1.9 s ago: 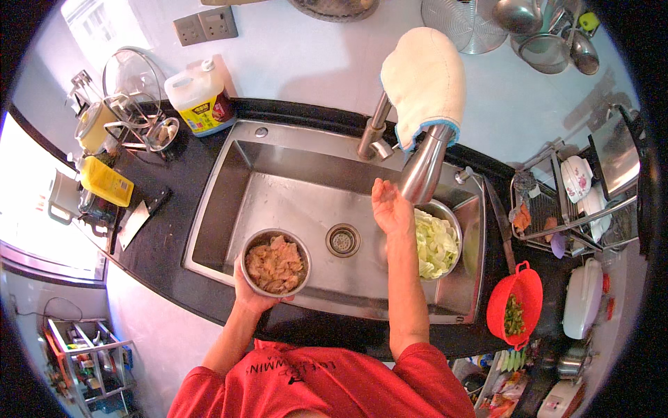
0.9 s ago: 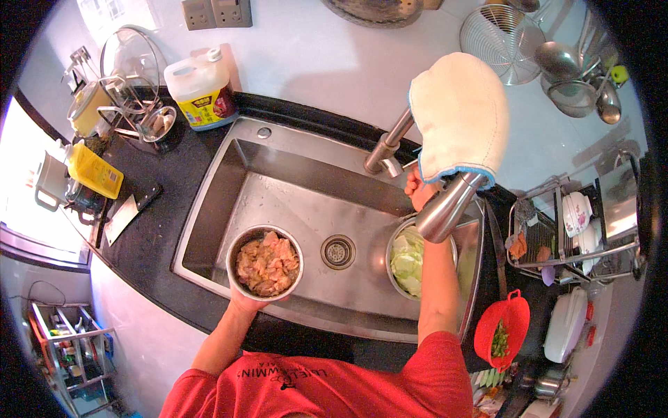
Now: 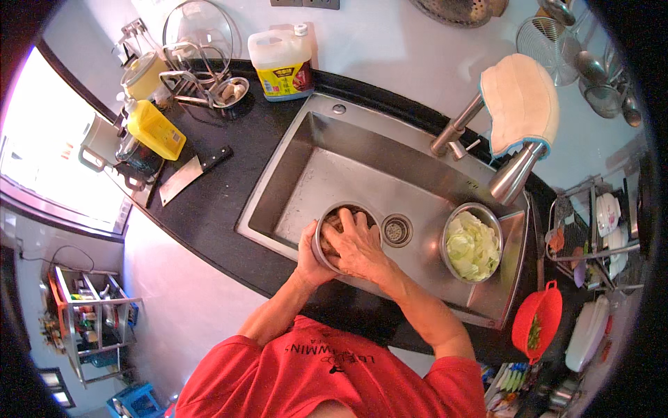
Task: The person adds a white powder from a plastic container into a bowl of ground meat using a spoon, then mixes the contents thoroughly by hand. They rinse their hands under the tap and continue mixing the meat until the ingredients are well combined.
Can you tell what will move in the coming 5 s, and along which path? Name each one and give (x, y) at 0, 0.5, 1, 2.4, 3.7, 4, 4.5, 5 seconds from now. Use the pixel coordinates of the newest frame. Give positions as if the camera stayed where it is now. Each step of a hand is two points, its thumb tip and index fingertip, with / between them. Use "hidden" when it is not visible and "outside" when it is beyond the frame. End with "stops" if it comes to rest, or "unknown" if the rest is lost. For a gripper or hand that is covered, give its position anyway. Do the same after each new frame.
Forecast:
small steel bowl of meat: (348, 238) (296, 217) (300, 214) (292, 221) (292, 227) (286, 219) (285, 206) (286, 211)
left hand: (314, 221)/(344, 216) (270, 195)/(302, 194) (277, 184)/(307, 187) (271, 192)/(299, 195) (267, 193)/(296, 199) (263, 188)/(293, 190) (259, 182)/(290, 183) (259, 186)/(295, 188)
right hand: (331, 253)/(327, 228) (292, 216)/(292, 200) (282, 208)/(287, 194) (271, 212)/(282, 202) (262, 225)/(268, 218) (267, 214)/(278, 196) (277, 213)/(286, 199) (287, 227)/(283, 187)

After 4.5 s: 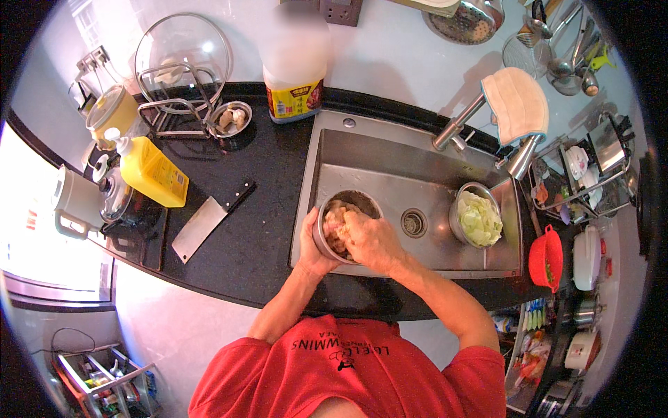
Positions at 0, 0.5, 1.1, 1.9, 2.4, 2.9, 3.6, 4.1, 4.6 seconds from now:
small steel bowl of meat: (349, 226) (348, 230) (347, 229) (341, 224) (343, 228) (345, 221) (349, 246) (357, 250) (360, 231)
left hand: (313, 208)/(346, 202) (314, 213)/(347, 206) (317, 209)/(345, 198) (310, 209)/(342, 199) (315, 219)/(338, 206) (315, 208)/(346, 199) (326, 210)/(355, 212) (335, 212)/(363, 216) (336, 210)/(358, 201)
right hand: (343, 234)/(349, 219) (354, 246)/(344, 207) (346, 225)/(354, 199) (345, 234)/(346, 207) (341, 238)/(351, 211) (351, 229)/(347, 215) (338, 257)/(327, 246) (344, 260)/(336, 254) (350, 215)/(348, 213)

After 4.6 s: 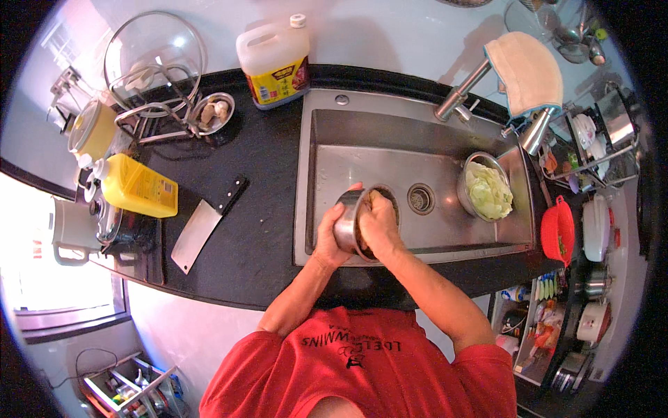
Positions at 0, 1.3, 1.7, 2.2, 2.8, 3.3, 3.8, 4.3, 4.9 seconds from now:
small steel bowl of meat: (366, 222) (346, 222) (342, 215) (344, 238) (349, 215) (346, 230) (347, 224) (358, 228) (350, 233)
left hand: (338, 202)/(361, 188) (316, 197)/(345, 193) (311, 198)/(341, 193) (320, 209)/(344, 208) (312, 202)/(346, 194) (327, 210)/(352, 204) (310, 206)/(343, 196) (322, 207)/(350, 193) (313, 216)/(341, 194)
right hand: (353, 205)/(352, 202) (352, 224)/(353, 216) (323, 233)/(325, 224) (348, 263)/(332, 256) (350, 216)/(349, 194) (336, 256)/(332, 247) (366, 234)/(358, 220) (353, 246)/(343, 232) (356, 262)/(351, 248)

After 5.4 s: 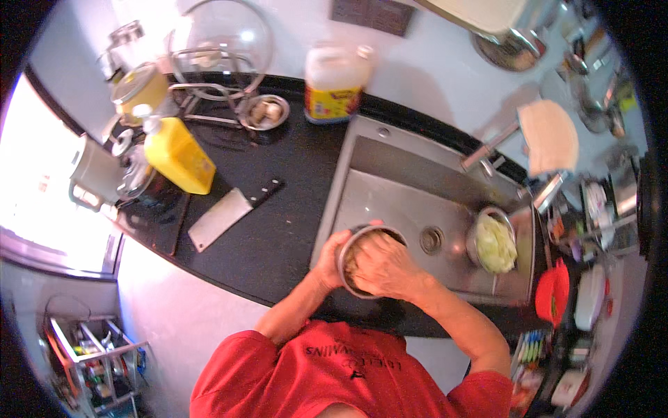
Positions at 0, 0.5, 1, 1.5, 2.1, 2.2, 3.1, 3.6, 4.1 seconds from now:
small steel bowl of meat: (372, 260) (379, 256) (369, 251) (391, 268) (454, 288) (466, 292) (472, 276) (469, 270) (459, 270)
left hand: (351, 233)/(380, 228) (358, 234)/(378, 223) (350, 228)/(379, 230) (367, 240)/(395, 243) (439, 271)/(463, 266) (452, 276)/(473, 271) (454, 255)/(475, 256) (449, 253)/(469, 249) (458, 276)/(457, 255)
right hand: (358, 276)/(361, 257) (366, 266)/(369, 237) (376, 245)/(378, 218) (380, 286)/(376, 282) (481, 290)/(481, 285) (476, 306)/(479, 302) (475, 298)/(474, 295) (470, 276)/(468, 274) (510, 265)/(505, 266)

